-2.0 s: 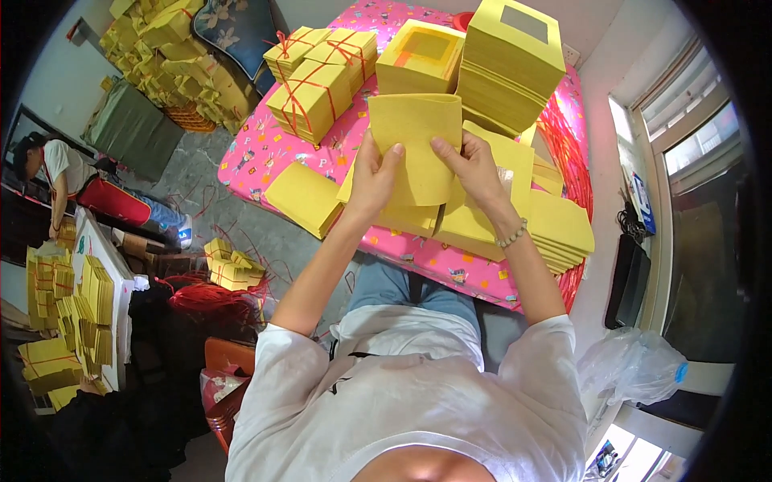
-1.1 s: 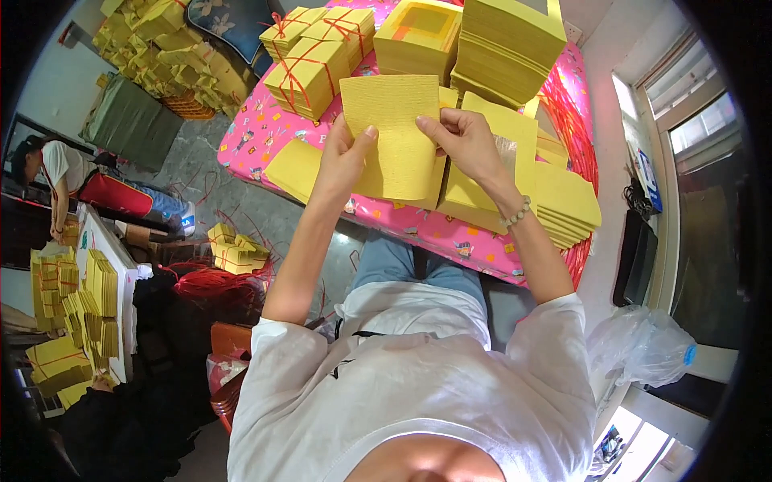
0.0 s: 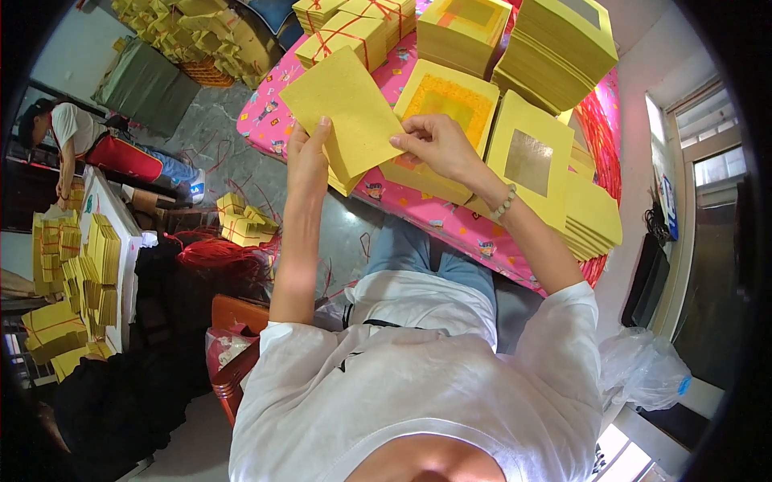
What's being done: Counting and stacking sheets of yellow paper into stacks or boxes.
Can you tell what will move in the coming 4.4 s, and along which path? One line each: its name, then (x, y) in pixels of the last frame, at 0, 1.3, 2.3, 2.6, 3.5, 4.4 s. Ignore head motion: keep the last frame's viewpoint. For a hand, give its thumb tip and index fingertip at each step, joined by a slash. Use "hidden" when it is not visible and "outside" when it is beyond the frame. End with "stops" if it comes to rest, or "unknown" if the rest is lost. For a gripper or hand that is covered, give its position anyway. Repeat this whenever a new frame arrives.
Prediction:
bunch of yellow paper sheets: (343, 113) (332, 152) (337, 145) stops
bunch of yellow paper sheets: (446, 111) (446, 111) (443, 123) (442, 123) (442, 122) (457, 97)
left hand: (324, 117)/(322, 103) (322, 157)/(320, 154) (391, 162)/(393, 151) (392, 157)/(394, 149) (392, 155)/(391, 148) (406, 125)/(417, 110)
right hand: (394, 141)/(402, 147) (456, 186)/(460, 167) (452, 181)/(459, 171) (451, 181)/(462, 167) (452, 175)/(460, 169) (487, 119)/(490, 95)

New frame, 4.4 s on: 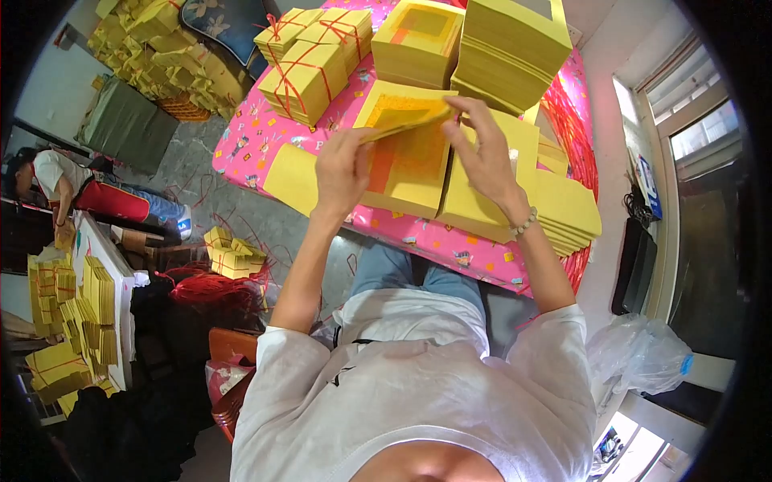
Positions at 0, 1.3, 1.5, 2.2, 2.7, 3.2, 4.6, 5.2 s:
bunch of yellow paper sheets: (408, 116) (415, 138) (435, 149) (414, 122) (415, 128) (419, 127) (415, 142) (418, 152)
left hand: (367, 148)/(374, 133) (381, 144)/(376, 115) (416, 157)/(418, 126) (401, 132)/(393, 114) (405, 122)/(394, 95) (408, 121)/(399, 93) (401, 134)/(391, 105) (406, 135)/(403, 113)
right hand: (441, 133)/(444, 108) (474, 82)/(430, 84) (443, 87)/(401, 97) (466, 96)/(431, 94) (426, 120)/(431, 96) (427, 122)/(434, 96) (434, 129)/(426, 118) (455, 101)/(449, 116)

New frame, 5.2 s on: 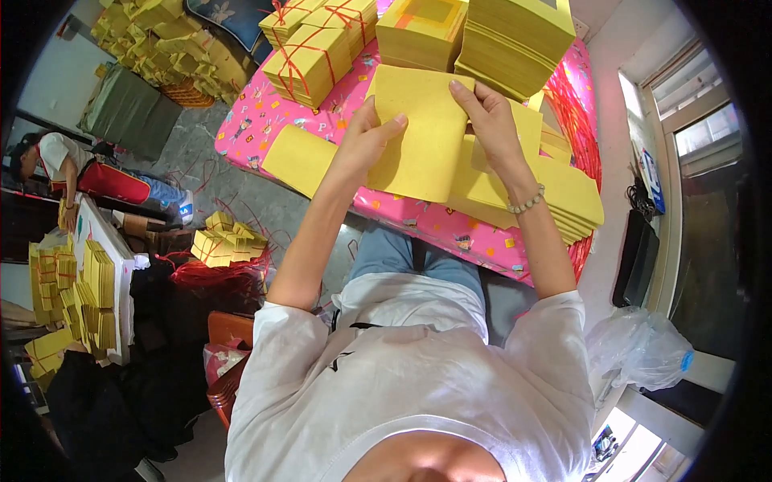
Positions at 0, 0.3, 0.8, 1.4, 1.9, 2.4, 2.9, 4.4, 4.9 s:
bunch of yellow paper sheets: (419, 133) (416, 130) (418, 132) (389, 127) (335, 153) (286, 148) (302, 158) (294, 147) (294, 147)
left hand: (407, 115)/(404, 94) (401, 109)/(402, 95) (405, 113)/(404, 98) (374, 121)/(367, 99) (332, 151)/(326, 132) (277, 154)/(272, 147) (295, 164)/(288, 161) (362, 161)/(361, 152) (362, 161)/(360, 154)
right hand: (456, 82)/(450, 97) (438, 118)/(436, 132) (438, 140)/(437, 154) (422, 149)/(417, 154) (376, 139)/(385, 152) (311, 135)/(321, 128) (331, 146)/(330, 139) (419, 166)/(426, 165) (419, 164)/(427, 167)

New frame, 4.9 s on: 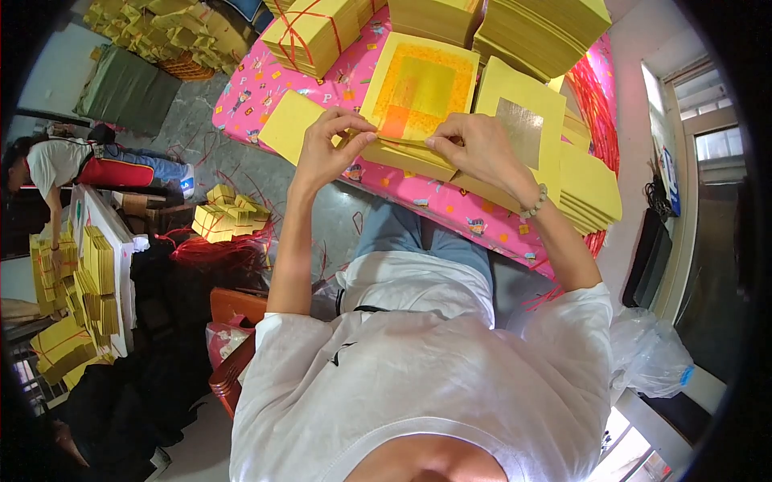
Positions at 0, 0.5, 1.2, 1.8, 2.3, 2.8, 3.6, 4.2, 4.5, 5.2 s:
bunch of yellow paper sheets: (422, 89) (425, 78) (439, 73) (440, 77) (443, 73) (442, 76) (440, 76) (447, 74) (450, 83) (445, 103)
left hand: (372, 135)/(370, 128) (398, 129)/(399, 114) (413, 105)/(420, 92) (429, 93)/(411, 49) (429, 70)/(431, 53) (422, 81)/(414, 55) (421, 87)/(414, 65) (432, 72)/(428, 48) (441, 76)/(441, 62) (432, 102)/(426, 72)
right hand: (435, 141)/(442, 144) (441, 126)/(449, 125) (442, 113)/(448, 65) (445, 91)/(447, 65) (456, 66)/(451, 59) (445, 89)/(450, 69) (456, 58)/(468, 23) (462, 63)/(476, 44) (464, 67)/(460, 65) (481, 62)/(469, 64)

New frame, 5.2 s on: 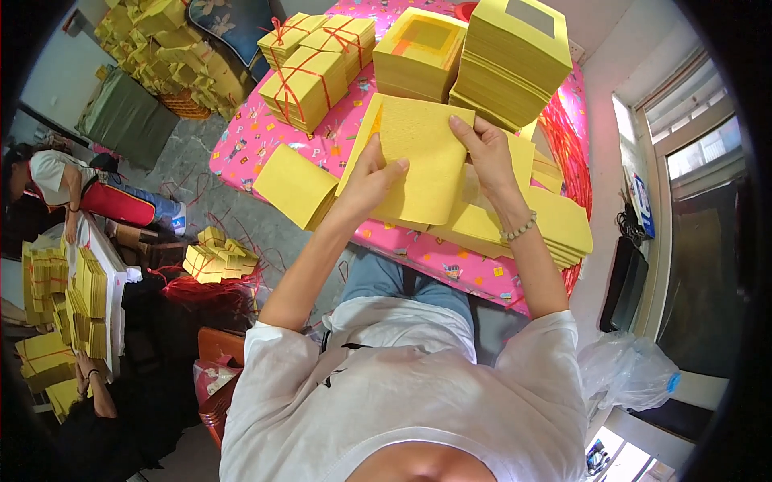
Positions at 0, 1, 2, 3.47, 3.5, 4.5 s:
bunch of yellow paper sheets: (420, 159) (349, 162) (265, 190) (284, 184) (294, 180) (294, 180)
left hand: (408, 159)/(402, 131) (345, 164)/(340, 134) (280, 201)/(275, 183) (288, 189)/(259, 177) (290, 188)/(264, 171) (335, 204)/(309, 161)
right hand: (451, 120)/(441, 122) (385, 181)/(388, 189) (311, 167)/(322, 173) (365, 158)/(368, 147) (373, 162)/(377, 151) (406, 209)/(412, 201)

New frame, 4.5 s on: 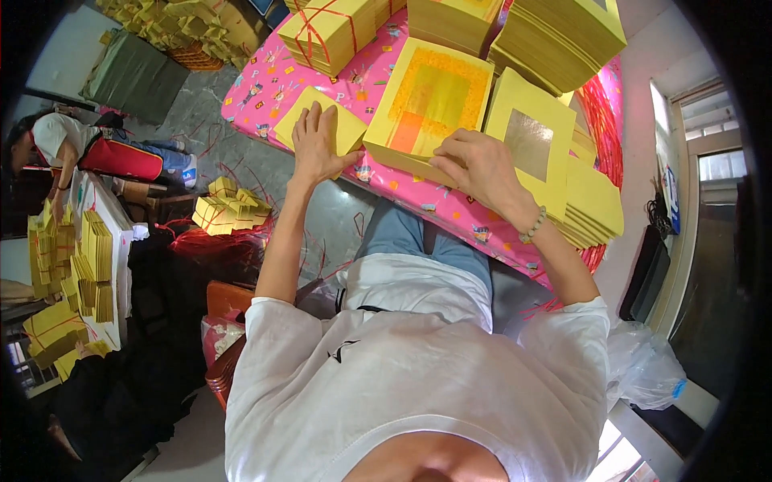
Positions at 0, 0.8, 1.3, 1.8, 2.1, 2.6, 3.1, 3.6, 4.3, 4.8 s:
bunch of yellow paper sheets: (434, 99) (433, 97) (434, 96) (439, 92) (444, 81) (455, 90) (469, 103) (475, 100) (478, 103) (479, 105)
left hand: (359, 153)/(331, 107) (357, 146)/(329, 98) (359, 135)/(352, 93) (408, 147)/(412, 121) (407, 117)/(419, 102) (431, 107)/(440, 88) (447, 110)/(430, 75) (459, 99)/(455, 74) (465, 111)/(458, 75) (468, 113)/(459, 76)
right hand: (440, 163)/(447, 156) (442, 149)/(449, 150) (441, 149)/(448, 149) (443, 140)/(451, 143) (463, 118)/(488, 89) (465, 131)/(478, 76) (471, 122)/(481, 90) (483, 108)/(488, 86) (476, 127)/(490, 91) (478, 124)/(489, 95)

